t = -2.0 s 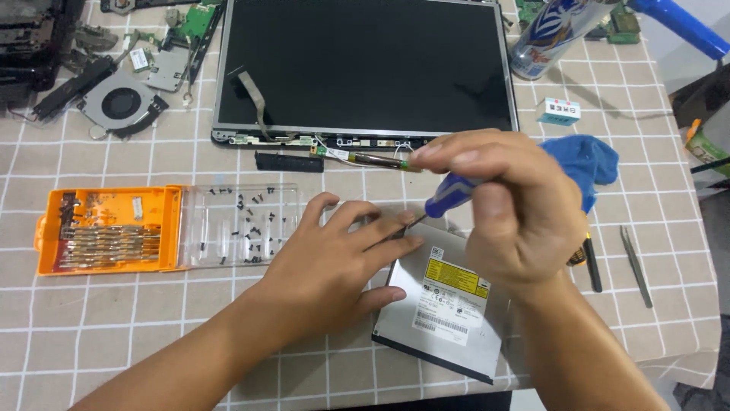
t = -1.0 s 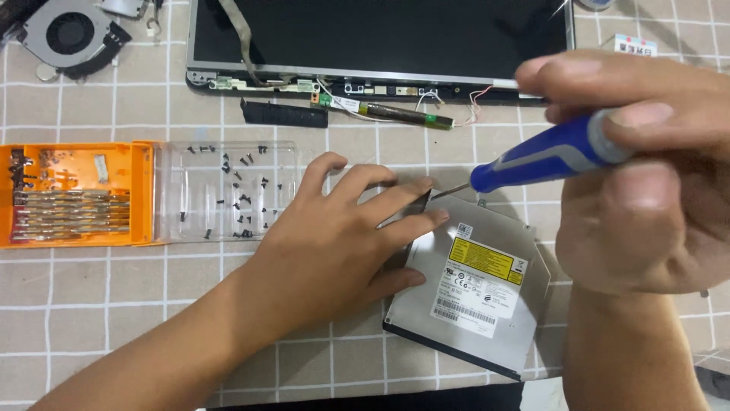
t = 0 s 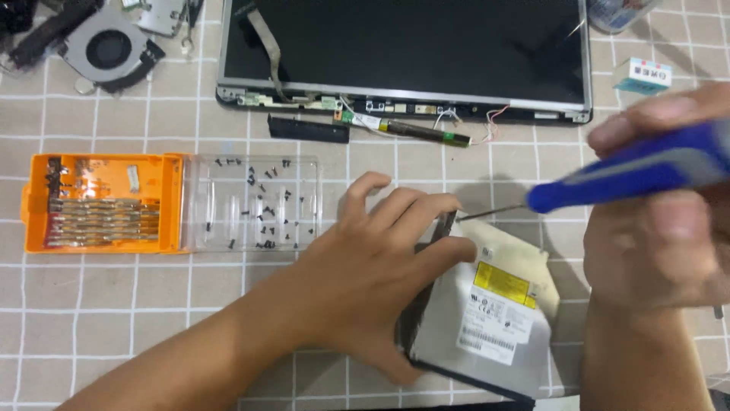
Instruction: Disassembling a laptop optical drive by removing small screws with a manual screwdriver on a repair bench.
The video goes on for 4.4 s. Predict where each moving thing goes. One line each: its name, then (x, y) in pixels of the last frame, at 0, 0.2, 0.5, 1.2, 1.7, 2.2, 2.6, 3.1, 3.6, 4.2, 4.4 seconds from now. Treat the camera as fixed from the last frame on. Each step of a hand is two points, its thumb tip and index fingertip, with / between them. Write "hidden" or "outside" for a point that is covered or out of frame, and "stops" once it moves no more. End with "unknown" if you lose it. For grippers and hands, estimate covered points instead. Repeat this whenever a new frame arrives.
blue and grey screwdriver: (605, 183) (654, 196) (598, 158) (582, 191) (580, 205) (579, 211) (570, 225) (574, 225) (582, 205) (640, 141) (624, 146)
silver laptop optical drive: (485, 308) (469, 296) (379, 243) (358, 240) (354, 240) (374, 244) (377, 239) (381, 244) (373, 241) (374, 246) (373, 251)
left hand: (416, 389)/(462, 253) (409, 410)/(449, 222) (342, 180)/(347, 147) (311, 308)/(347, 172) (297, 310)/(314, 215) (344, 220)/(374, 153) (299, 314)/(340, 188) (326, 260)/(368, 168) (339, 240)/(358, 191) (316, 214)/(365, 133) (322, 207)/(323, 213)
right hand: (674, 204)/(656, 129) outside/(702, 159) (700, 177)/(666, 129) (663, 187)/(612, 167) (633, 220)/(636, 169) (617, 242)/(646, 183) (620, 243)/(635, 191) (636, 273)/(642, 214) (621, 224)/(673, 176) (718, 169)/outside (661, 166)/(720, 120)

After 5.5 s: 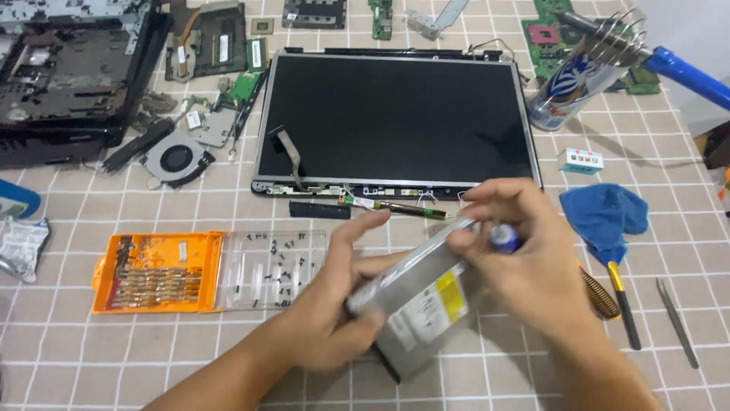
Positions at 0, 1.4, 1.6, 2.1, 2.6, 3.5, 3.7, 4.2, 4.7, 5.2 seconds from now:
blue and grey screwdriver: (503, 239) (470, 235) (478, 235) (472, 238) (469, 247) (455, 262) (454, 263) (446, 264) (447, 260) (448, 255)
silver laptop optical drive: (422, 301) (458, 336) stops
left hand: (388, 310)/(389, 219) (415, 305)/(400, 222) (413, 305)/(400, 223) (413, 303)/(403, 224) (416, 305)/(405, 222) (414, 304)/(408, 224) (414, 302)/(409, 224) (415, 304)/(404, 222) stops
right hand: (449, 237)/(468, 211) (503, 235)/(539, 194) (510, 237)/(548, 195) (507, 239)/(543, 200) (495, 251)/(541, 215) (469, 274)/(513, 245) (471, 272)/(505, 245) (467, 288)/(491, 242) (490, 260)/(477, 227) (494, 250)/(474, 227)

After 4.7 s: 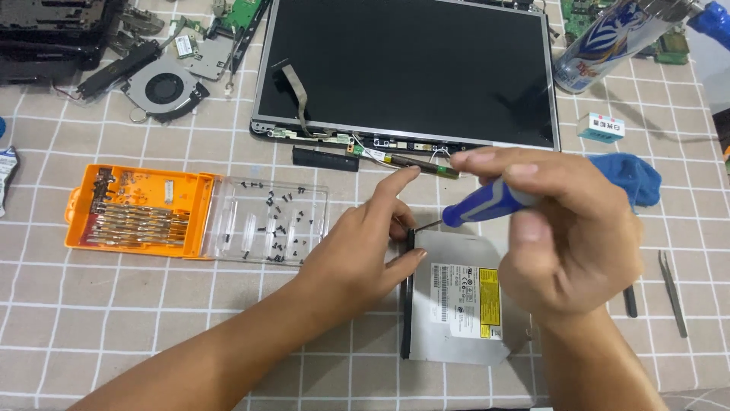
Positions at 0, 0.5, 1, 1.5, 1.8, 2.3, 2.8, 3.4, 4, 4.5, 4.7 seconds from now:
blue and grey screwdriver: (477, 207) (478, 202) (465, 214) (474, 191) (465, 196) (475, 190) (477, 190) (480, 190) (536, 170) (631, 164) (652, 165)
left hand: (423, 260)/(415, 173) (422, 259)/(414, 171) (421, 255)/(417, 175) (419, 255)/(421, 182) (419, 255)/(420, 183) (419, 254)/(421, 185) (422, 255)/(421, 185) (424, 255)/(422, 186) (423, 250)/(420, 185) (412, 232)/(414, 248) (410, 217)/(417, 230)
right hand: (528, 207)/(515, 171) (534, 197)/(510, 172) (499, 220)/(502, 178) (501, 180)/(501, 144) (485, 204)/(495, 165) (531, 198)/(506, 159) (518, 193)/(515, 152) (529, 189)/(513, 143) (597, 165)/(620, 124) outside outside

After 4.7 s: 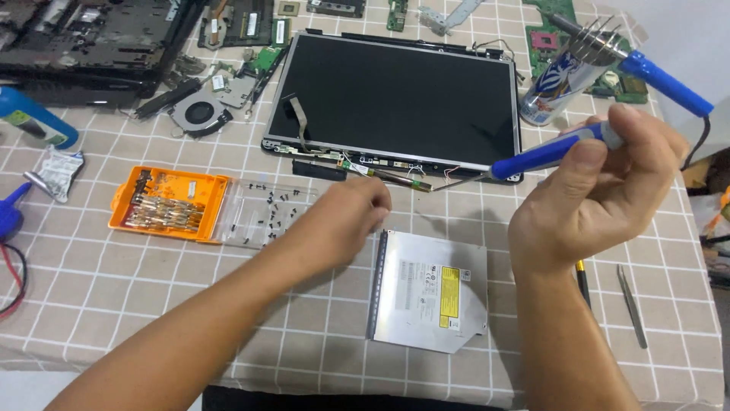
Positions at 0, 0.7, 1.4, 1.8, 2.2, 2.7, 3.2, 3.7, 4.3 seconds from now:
blue and grey screwdriver: (527, 160) (522, 183) (518, 196) (528, 180) (554, 171) (559, 180) (554, 177) (561, 174) (572, 157)
silver laptop optical drive: (429, 291) (429, 291) (429, 291) (429, 291) (427, 295) (432, 241) (469, 276) (475, 270) (406, 246)
left hand: (382, 215)/(387, 227) (297, 195)/(309, 175) (297, 183)/(306, 159) (366, 345)/(404, 260) (355, 332)/(435, 259) (404, 296)/(392, 187) (413, 286)/(428, 194) (410, 259)/(434, 246) (346, 213)/(369, 205)
right hand: (595, 141)/(617, 112) (582, 173)/(567, 173) (579, 176)/(555, 169) (595, 141)/(595, 115) (633, 131)/(621, 102) (653, 134)/(627, 114) (647, 129)/(640, 115) (659, 123)/(640, 119) (674, 111)/(659, 115)

